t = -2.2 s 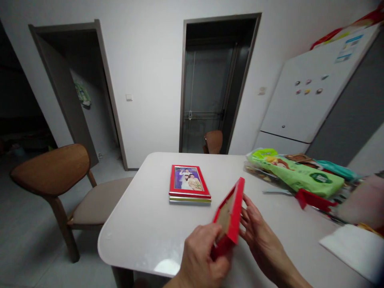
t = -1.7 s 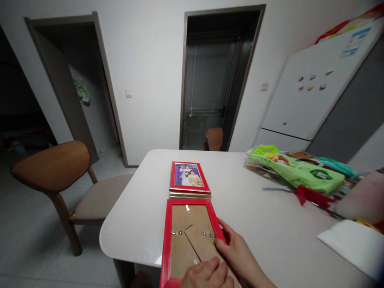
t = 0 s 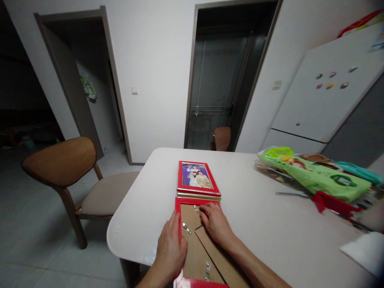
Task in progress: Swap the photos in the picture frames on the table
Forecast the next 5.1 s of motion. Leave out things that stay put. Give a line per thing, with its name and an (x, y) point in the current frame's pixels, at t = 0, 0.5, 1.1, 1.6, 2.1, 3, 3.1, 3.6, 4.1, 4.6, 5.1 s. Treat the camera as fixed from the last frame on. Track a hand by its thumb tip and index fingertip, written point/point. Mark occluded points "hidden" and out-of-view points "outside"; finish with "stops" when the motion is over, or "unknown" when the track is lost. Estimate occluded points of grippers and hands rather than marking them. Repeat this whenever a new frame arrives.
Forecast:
red picture frame: (203, 242) (205, 236) (205, 237) (215, 239) (214, 235) (219, 237) stops
brown backing board with stand: (202, 242) (203, 236) (209, 239) (186, 231) (161, 228) stops
photo of couple in red dress and dark suit: hidden hidden hidden (216, 236) (213, 231) (185, 231) (185, 231) (191, 213) (229, 235) (219, 230) (222, 232)
left hand: (181, 237)/(179, 213) (183, 230)/(182, 206) (186, 223)/(182, 206) (164, 212)/(166, 213) (178, 228)/(173, 207) (165, 245)/(165, 226) (166, 244)/(165, 227) (186, 243)/(195, 215) (203, 240)/(196, 217) (204, 269)/(211, 242) (204, 265)/(212, 244)
right hand: (201, 212)/(197, 212) (209, 235)/(196, 226) (212, 239)/(203, 224) (221, 221)/(219, 207) (234, 222)/(232, 205) (239, 223)/(235, 213) (237, 222)/(235, 212) (200, 208)/(191, 200) (238, 224)/(227, 208) (230, 220)/(220, 206) (233, 224)/(223, 210)

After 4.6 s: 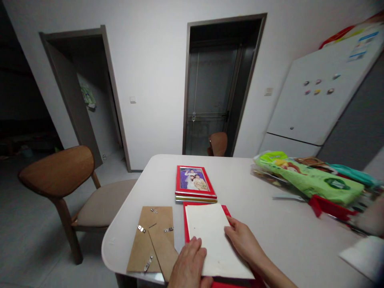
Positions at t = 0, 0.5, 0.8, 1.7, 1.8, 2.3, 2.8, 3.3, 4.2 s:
brown backing board with stand: (154, 238) (154, 238) (154, 238) (148, 246) (162, 243) (214, 243) (216, 244) (215, 247) (265, 242)
left hand: (201, 280)/(208, 251) (201, 277)/(209, 254) (202, 281)/(209, 257) (142, 274)/(144, 247) (158, 274)/(158, 245) (210, 282)/(206, 255) outside/(208, 265) outside/(207, 266) outside/(205, 274)
right hand: (227, 228)/(217, 213) (230, 232)/(220, 217) (229, 230)/(221, 219) (162, 274)/(157, 241) (183, 270)/(174, 240) (234, 273)/(224, 251) (230, 238)/(224, 235) (234, 244)/(226, 238) (197, 231)/(198, 232)

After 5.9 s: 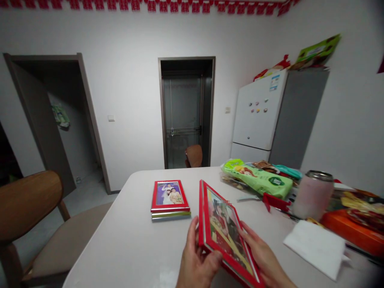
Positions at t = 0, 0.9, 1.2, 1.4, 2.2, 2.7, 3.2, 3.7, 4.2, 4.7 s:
red picture frame: (169, 195) (168, 196) (166, 204) (167, 219) (174, 269) (174, 270) (172, 268) (171, 268) stops
purple wedding photo with cream printed back: (169, 194) (168, 195) (166, 203) (168, 218) hidden hidden hidden hidden hidden hidden
right hand: (236, 228)/(236, 219) (184, 214)/(180, 204) (169, 226)/(166, 222) (170, 239)/(170, 226) (197, 258)/(193, 238) (193, 256)/(188, 247) (161, 256)/(159, 257) (169, 235)/(166, 233) outside (181, 273)/(174, 255)

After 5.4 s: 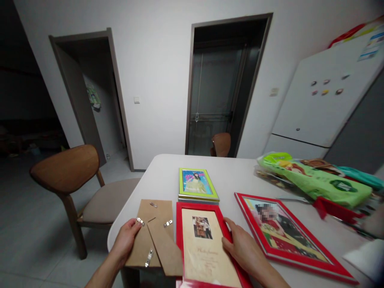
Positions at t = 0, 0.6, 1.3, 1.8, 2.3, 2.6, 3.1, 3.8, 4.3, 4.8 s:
red picture frame: (208, 246) (210, 240) (208, 230) (212, 237) stops
brown backing board with stand: (155, 235) (149, 232) (149, 232) (149, 232) (149, 232) (149, 232) (149, 232) (153, 231) (203, 242) (214, 235)
purple wedding photo with cream printed back: (207, 246) (207, 235) (178, 238) (181, 233) (198, 227) (221, 242) (214, 239) (213, 241) (213, 241) hidden
left hand: (146, 221)/(146, 226) (238, 282)/(233, 237) unknown
right hand: (227, 234)/(224, 217) (225, 222)/(227, 207) (229, 231)/(227, 219) (191, 223)/(185, 217) (216, 220)/(210, 212) (228, 225)/(222, 213) (221, 219)/(219, 217) (158, 264)/(158, 237) (225, 272)/(211, 248) (228, 252)/(221, 242)

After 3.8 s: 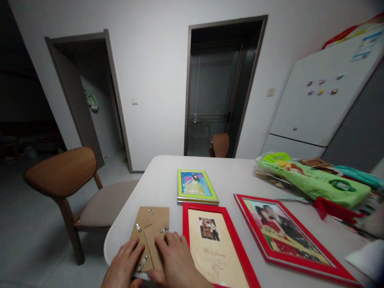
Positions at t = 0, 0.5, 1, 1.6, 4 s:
red picture frame: (214, 244) (214, 244) (213, 243) (213, 244) (264, 234)
brown backing board with stand: (151, 238) (203, 249) (214, 241) (215, 242) (267, 226)
left hand: (132, 277)/(142, 246) outside/(197, 258) (212, 285)/(212, 259) (209, 279)/(209, 274) unknown
right hand: (156, 272)/(157, 243) (226, 279)/(211, 254) (229, 258)/(222, 246) (233, 249)/(226, 238) (252, 230)/(240, 231)

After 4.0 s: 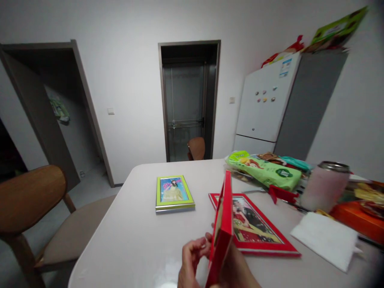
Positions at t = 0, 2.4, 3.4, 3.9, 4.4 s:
red picture frame: (222, 230) (226, 224) stops
lime green picture frame: (173, 191) (181, 259) (179, 260) (175, 250) (176, 236)
brown backing board with stand: hidden (179, 257) (177, 259) (172, 254) (172, 241)
right hand: (217, 228)/(208, 232) (201, 256)/(197, 237) (158, 261)/(158, 267) (164, 238)/(163, 239) (172, 237)/(168, 230)

